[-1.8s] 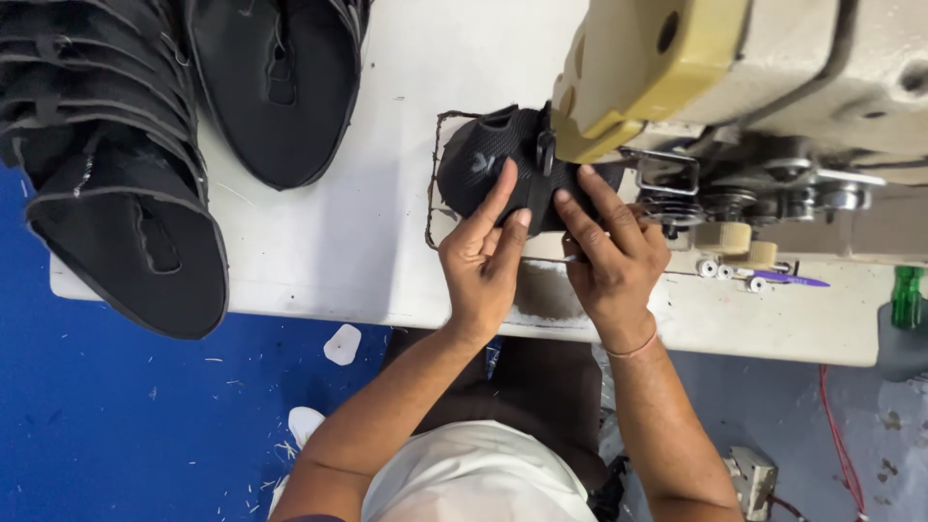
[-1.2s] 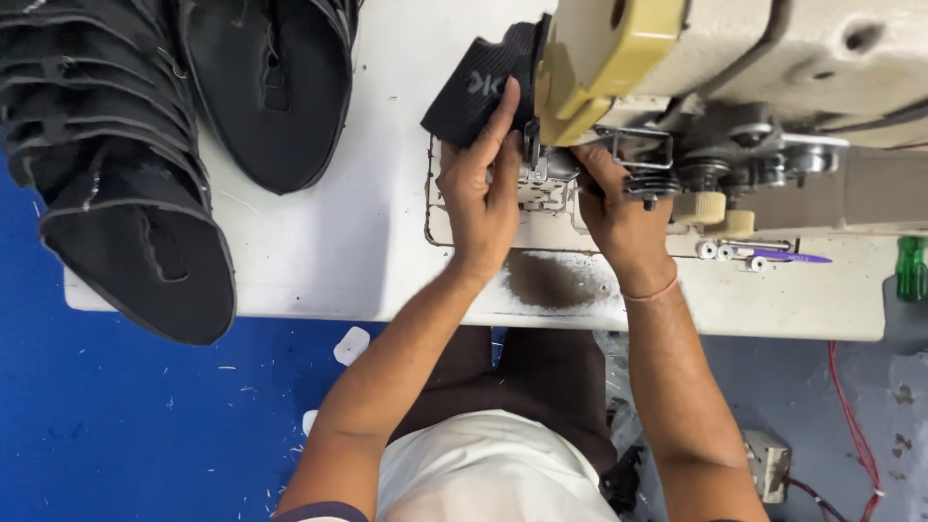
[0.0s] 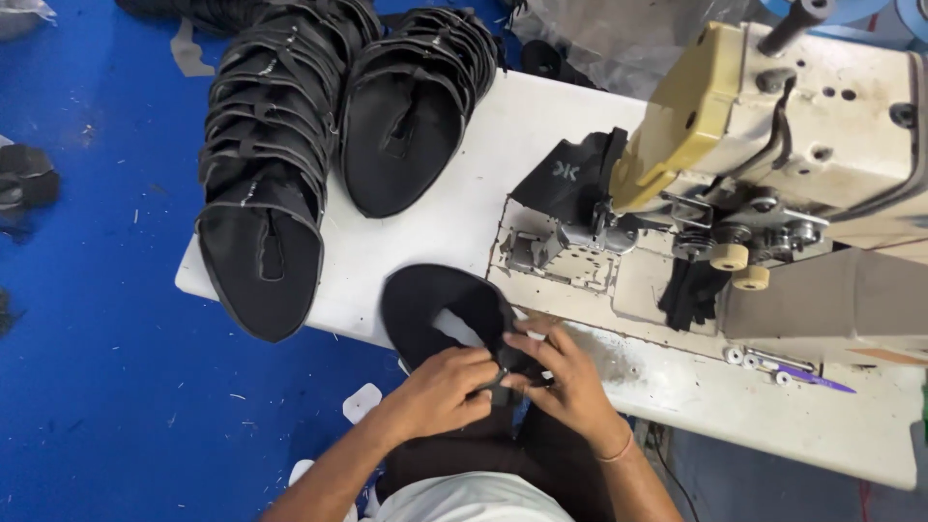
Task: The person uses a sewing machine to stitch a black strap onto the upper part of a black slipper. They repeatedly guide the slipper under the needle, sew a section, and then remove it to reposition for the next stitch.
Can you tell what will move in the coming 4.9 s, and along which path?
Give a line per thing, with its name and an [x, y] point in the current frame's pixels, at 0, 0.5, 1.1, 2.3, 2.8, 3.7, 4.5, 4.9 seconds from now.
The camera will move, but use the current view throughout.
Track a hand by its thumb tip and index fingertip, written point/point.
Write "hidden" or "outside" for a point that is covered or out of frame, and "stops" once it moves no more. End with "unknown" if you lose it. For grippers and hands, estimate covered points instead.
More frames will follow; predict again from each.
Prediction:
black slipper upper with strap: [452, 328] [520, 344] [553, 361] [580, 277] [570, 247] [574, 251] [572, 241] [572, 240]
left hand: [487, 396]/[475, 386] [532, 405]/[528, 387] [549, 373]/[549, 339] [580, 296]/[556, 222] [572, 250]/[559, 201] [567, 278]/[567, 233] [562, 253]/[569, 212] [568, 259]/[572, 210]
right hand: [505, 385]/[508, 339] [551, 394]/[563, 382] [593, 349]/[582, 334] [615, 283]/[641, 269] [623, 258]/[642, 245] [576, 323]/[571, 307] [579, 310]/[566, 290] [576, 317]/[564, 287]

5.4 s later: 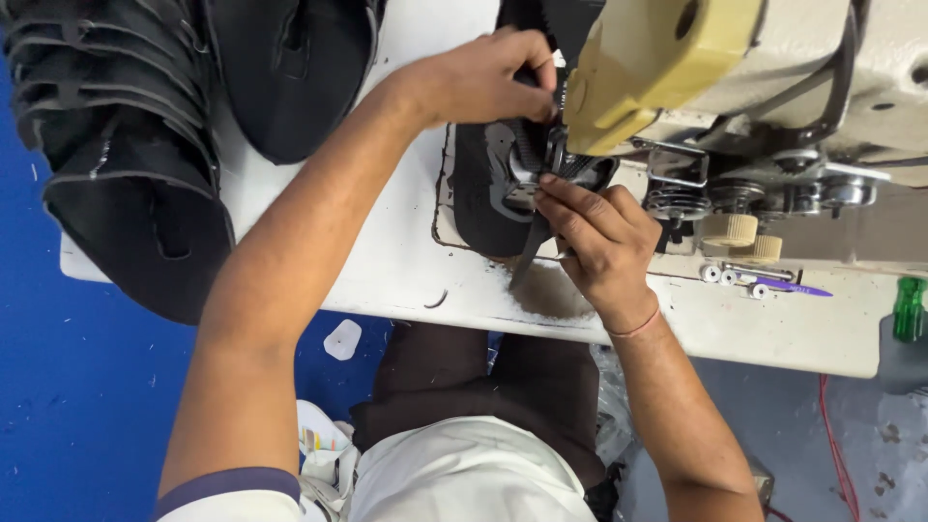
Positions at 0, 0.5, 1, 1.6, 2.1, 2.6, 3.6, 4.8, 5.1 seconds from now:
black slipper upper with strap: [548, 17] [548, 17] [548, 17] [548, 17] [417, 191] [402, 204] hidden hidden hidden
black slipper upper with strap: [522, 171] [532, 169] [528, 169] [531, 168] [522, 188] [532, 182] [538, 174] [505, 157] [503, 121]
left hand: [545, 115]/[541, 93] [554, 108]/[553, 81] [532, 169]/[497, 160] [507, 191]/[461, 173] [447, 233]/[379, 170] [427, 260]/[383, 198] [494, 158]/[485, 109] [496, 199]/[479, 160] [497, 237]/[473, 187]
right hand: [555, 219]/[539, 196] [597, 233]/[578, 197] [585, 199]/[577, 169] [590, 201]/[590, 168] [565, 280]/[563, 234] [487, 257]/[476, 206] [527, 277]/[543, 226] [581, 222]/[569, 183] [583, 203]/[584, 160]

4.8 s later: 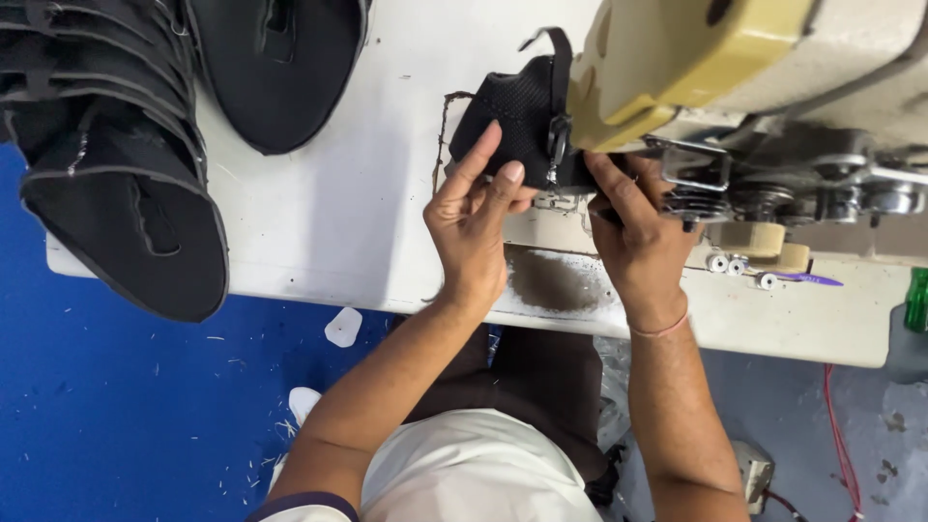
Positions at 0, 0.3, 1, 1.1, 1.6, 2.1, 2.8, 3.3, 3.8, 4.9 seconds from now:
black slipper upper with strap: [525, 128] [525, 89] [530, 115] [526, 118] [535, 125] [520, 118] [510, 134] [513, 113] [521, 111] [564, 186]
small dark thread snips: hidden hidden hidden hidden [745, 288] [582, 245] [629, 183] [639, 181] [565, 231] hidden
left hand: [515, 172]/[497, 131] [517, 212]/[492, 158] [531, 152]/[519, 161] [531, 167]/[516, 177] [503, 164]/[504, 118] [478, 168]/[501, 150] [491, 148]/[455, 160] [495, 125]/[455, 148] [497, 122]/[458, 146] [535, 178]/[526, 136]
right hand: [602, 198]/[593, 156] [602, 180]/[607, 133] [877, 288]/[884, 309] [872, 280]/[883, 307] [729, 252]/[734, 248] [561, 225]/[546, 230] [571, 168]/[595, 180] [585, 167]/[627, 162] [539, 215]/[535, 209] [563, 239]/[562, 231]

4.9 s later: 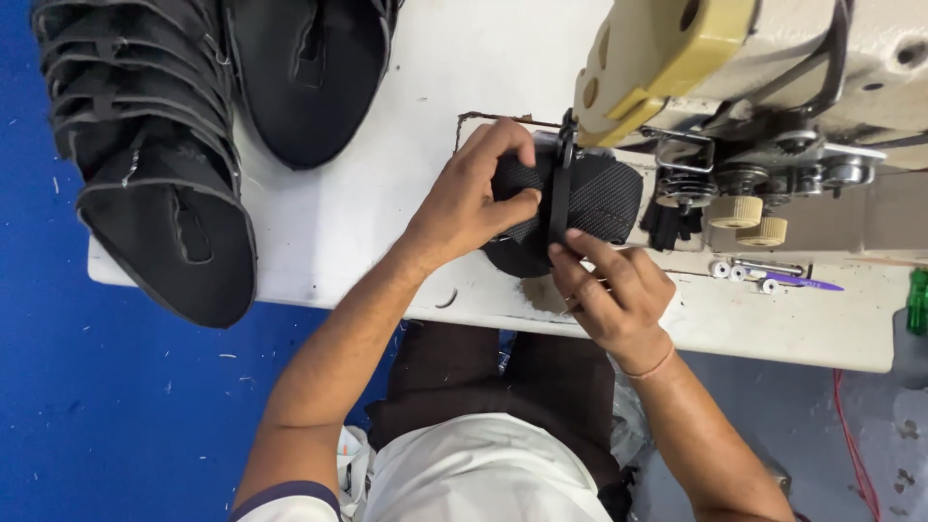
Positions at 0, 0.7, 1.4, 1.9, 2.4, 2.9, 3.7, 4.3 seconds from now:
black slipper upper with strap: [560, 203] [560, 201] [549, 187] [528, 183] [550, 150] [551, 160] [553, 174] [526, 178]
left hand: [533, 197]/[524, 160] [552, 206]/[524, 182] [546, 189]/[529, 150] [557, 120]/[555, 107] [554, 151]/[540, 143] [549, 160]/[536, 152] [535, 212]/[524, 174] [529, 204]/[511, 164]
right hand: [561, 251]/[558, 243] [546, 259]/[545, 262] [548, 235]/[547, 237] [553, 201]/[549, 194] [591, 208]/[582, 174] [596, 195]/[596, 163] [578, 241]/[579, 196] [577, 234]/[576, 193]

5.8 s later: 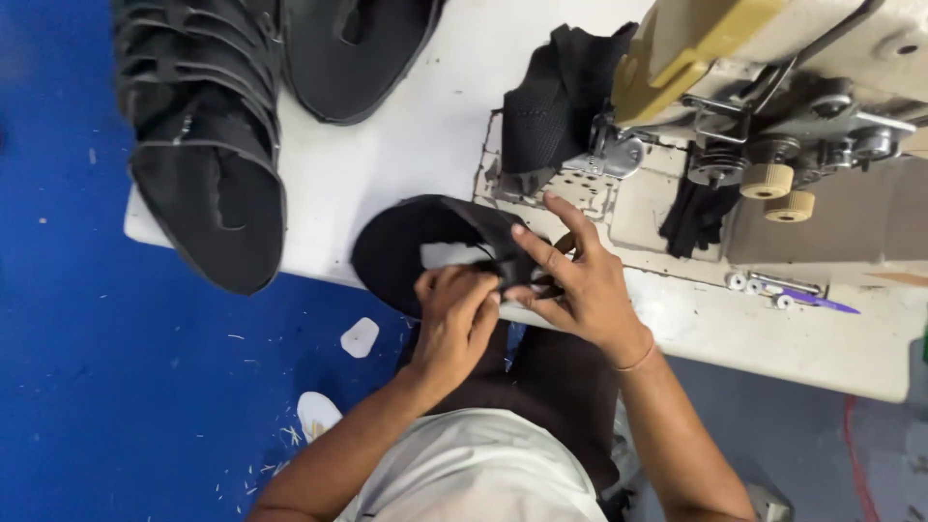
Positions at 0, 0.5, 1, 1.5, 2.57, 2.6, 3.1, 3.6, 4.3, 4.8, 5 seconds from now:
black slipper upper with strap: [554, 104] [554, 104] [554, 104] [554, 104] [608, 32] [612, 33] outside outside hidden hidden hidden
black slipper upper with strap: [447, 258] [493, 273] [585, 371] [579, 199] [605, 158] [605, 158] [605, 158] [605, 158] [598, 178] [578, 175] [575, 160]
left hand: [490, 295]/[493, 280] [504, 328]/[509, 290] [569, 384]/[547, 328] [576, 221]/[558, 105] [646, 25]/outside [653, 21]/outside [692, 7]/outside outside [574, 185]/[568, 147] [576, 193]/[566, 148] [576, 168]/[571, 121]
right hand: [510, 292]/[521, 226] [530, 315]/[534, 294] [619, 405]/[620, 330] [619, 215]/[647, 186] [751, 106]/[747, 80] [754, 103]/[750, 76] [740, 73]/[717, 54] [708, 143]/[691, 119] [586, 258]/[574, 226] [580, 251]/[564, 224] [586, 222]/[567, 199]

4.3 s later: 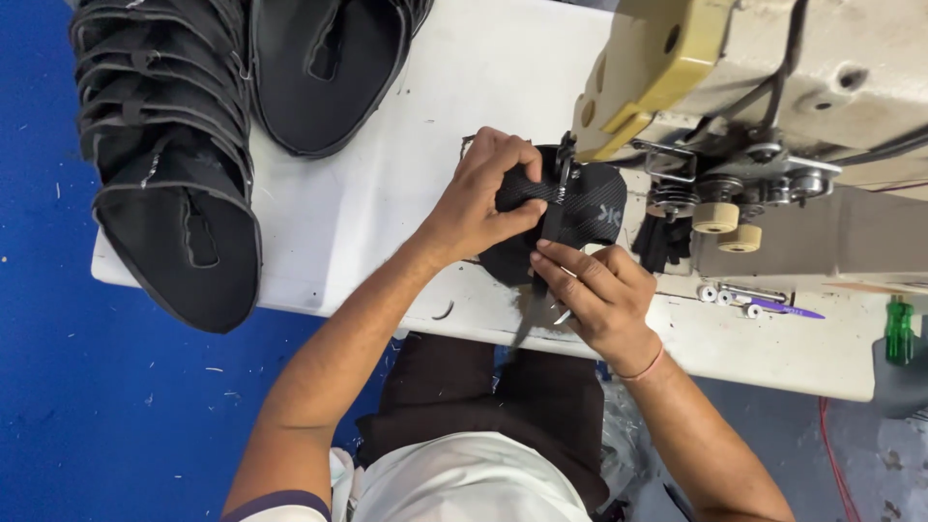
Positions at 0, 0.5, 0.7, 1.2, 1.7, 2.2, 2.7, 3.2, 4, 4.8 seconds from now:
black slipper upper with strap: [554, 209] [535, 206] [531, 192] [532, 189] [525, 189] [522, 187] [541, 181] [527, 187] [523, 208] [511, 162]
left hand: [538, 210]/[530, 174] [540, 219]/[527, 176] [539, 194]/[531, 150] [536, 190]/[535, 144] [536, 189]/[530, 134] [557, 144]/[559, 121] [541, 174]/[514, 163] [532, 177]/[503, 172] [521, 261]/[505, 214] [541, 218]/[495, 159]
right hand: [552, 282]/[537, 253] [546, 276]/[528, 251] [550, 247]/[528, 228] [550, 269]/[537, 234] [547, 250]/[531, 226] [578, 237]/[558, 209] [552, 225]/[574, 186] [568, 211]/[569, 179] [555, 267]/[556, 228] [601, 223]/[593, 195]

